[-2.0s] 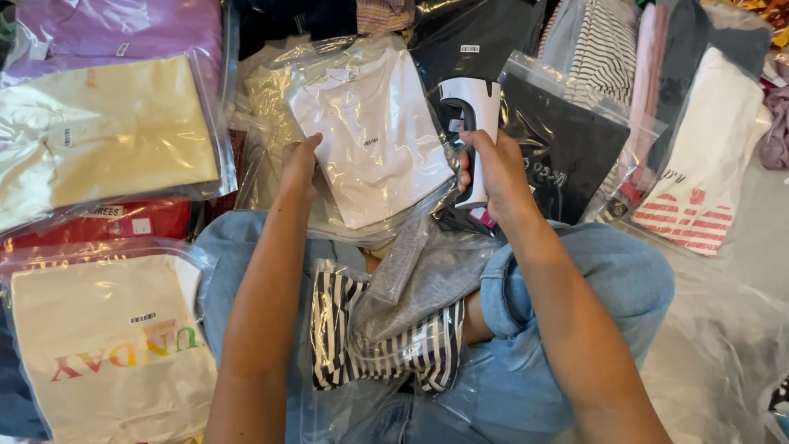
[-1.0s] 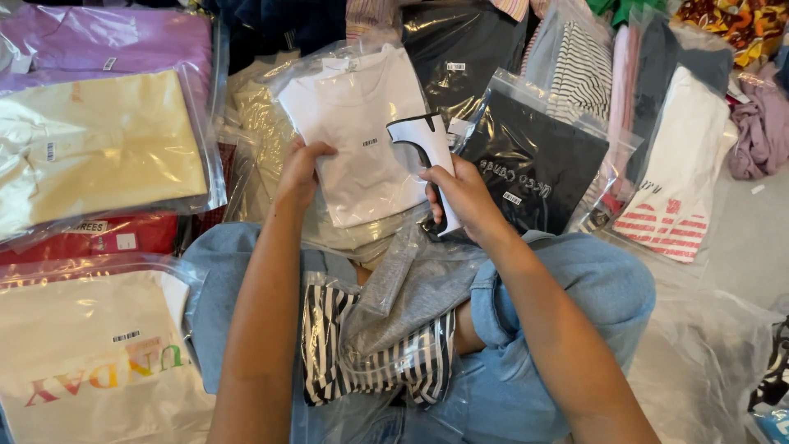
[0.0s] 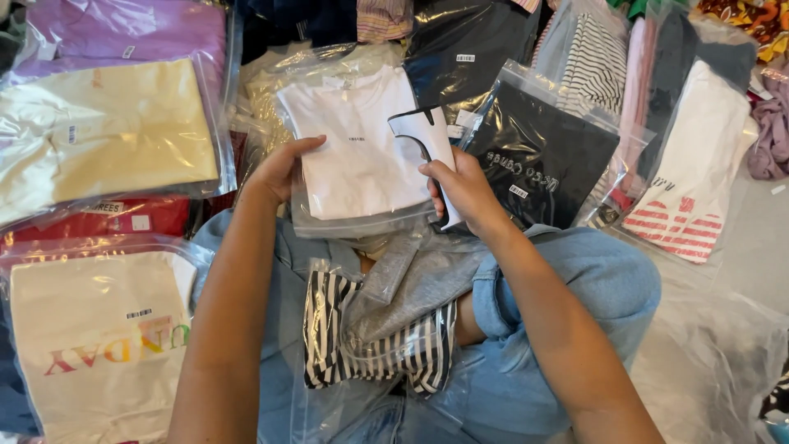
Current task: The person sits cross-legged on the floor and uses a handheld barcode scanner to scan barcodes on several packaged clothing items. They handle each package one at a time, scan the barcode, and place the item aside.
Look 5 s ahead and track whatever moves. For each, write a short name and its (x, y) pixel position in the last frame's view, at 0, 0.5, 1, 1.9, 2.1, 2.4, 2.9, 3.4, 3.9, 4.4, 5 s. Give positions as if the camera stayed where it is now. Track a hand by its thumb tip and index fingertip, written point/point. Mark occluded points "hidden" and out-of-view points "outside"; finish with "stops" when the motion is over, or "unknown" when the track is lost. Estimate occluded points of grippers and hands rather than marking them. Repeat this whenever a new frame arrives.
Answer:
white T-shirt in clear bag: (357, 144) (377, 138) stops
left hand: (328, 140)/(326, 143) (345, 150)/(338, 137) (344, 137)/(341, 132) (352, 140)/(349, 129) (344, 143)/(340, 136) (346, 140)/(342, 134) (345, 139)/(340, 132) stops

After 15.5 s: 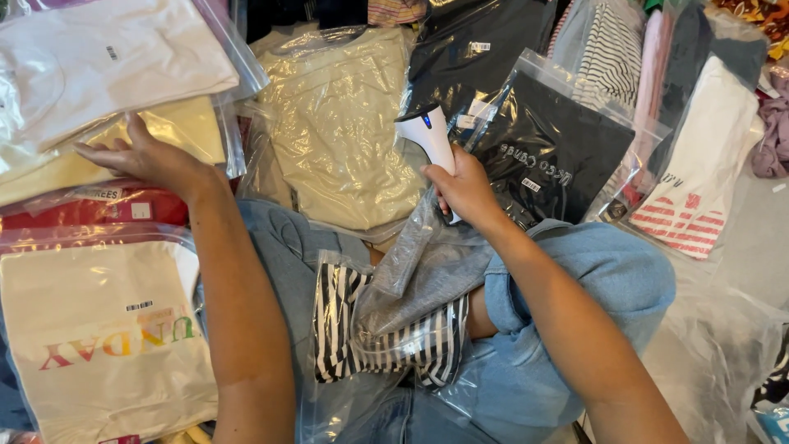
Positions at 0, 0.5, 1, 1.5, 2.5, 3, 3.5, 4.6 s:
white and black barcode scanner: (435, 143) (436, 143) (437, 143) (440, 138) (521, 125) (568, 114) (510, 119) (496, 126)
white T-shirt in clear bag: (115, 59) (159, 42) stops
cream T-shirt with pink tag in clear bag: (341, 130) (341, 130) (341, 130) (343, 127) (252, 175) (408, 139) (388, 117) (392, 118)
left hand: (132, 118)/(72, 145) (328, 126)/(302, 106) (327, 137)/(283, 125) (322, 143)/(285, 135) (249, 51)/(225, 33) (428, 154)/(396, 138) (335, 134)/(311, 141) (381, 159)/(368, 147)
right hand: (426, 167)/(430, 160) (426, 169)/(431, 166) (429, 168)/(433, 167) (431, 163)/(433, 161) (499, 138)/(501, 137) (552, 124)/(547, 134) (491, 132)/(491, 136) (483, 145)/(484, 145)

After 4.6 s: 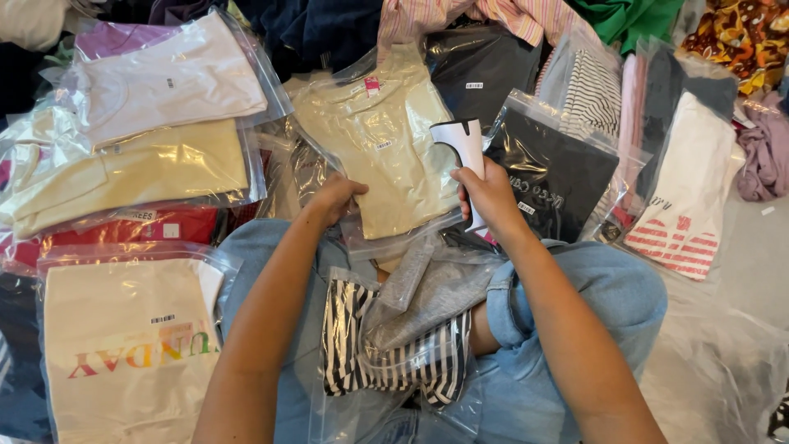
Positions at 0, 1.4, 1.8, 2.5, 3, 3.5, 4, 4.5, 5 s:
white and black barcode scanner: (467, 154) (430, 165) (428, 164) (426, 160) (418, 160) (419, 159) (412, 155) stops
left hand: (371, 188)/(359, 177) (335, 170)/(327, 166) (330, 180)/(325, 159) (324, 165)/(316, 161) (328, 157)/(300, 145) (401, 196)/(393, 159) (316, 162)/(296, 162) (318, 175)/(312, 183) (314, 174)/(312, 178)
right hand: (455, 171)/(458, 172) (420, 186)/(425, 187) (419, 183)/(422, 186) (415, 180)/(420, 184) (408, 181)/(413, 183) (409, 179)/(413, 182) (400, 174)/(405, 176) stops

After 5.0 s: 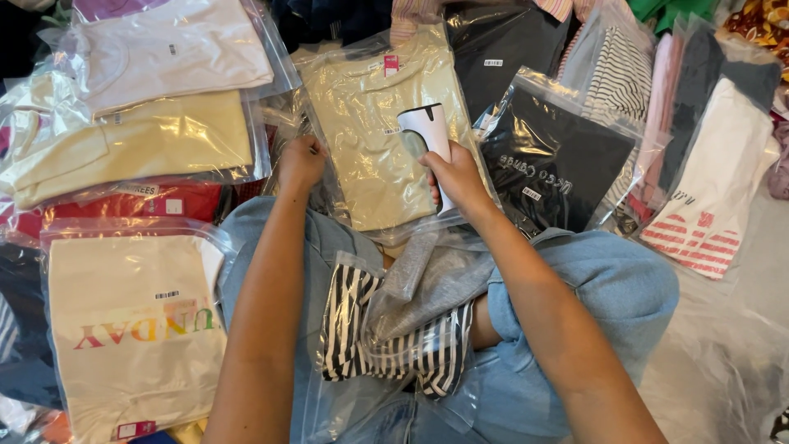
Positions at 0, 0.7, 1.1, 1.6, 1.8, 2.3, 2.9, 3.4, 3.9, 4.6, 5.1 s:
right hand: (422, 158)/(426, 163) (420, 160)/(424, 164) (420, 160)/(424, 164) (419, 160)/(423, 164) (418, 161)/(422, 165) (417, 158)/(421, 163) (418, 160)/(421, 164) (417, 160)/(419, 164) (413, 161)/(418, 164) (407, 160)/(415, 165) (407, 158)/(418, 163)

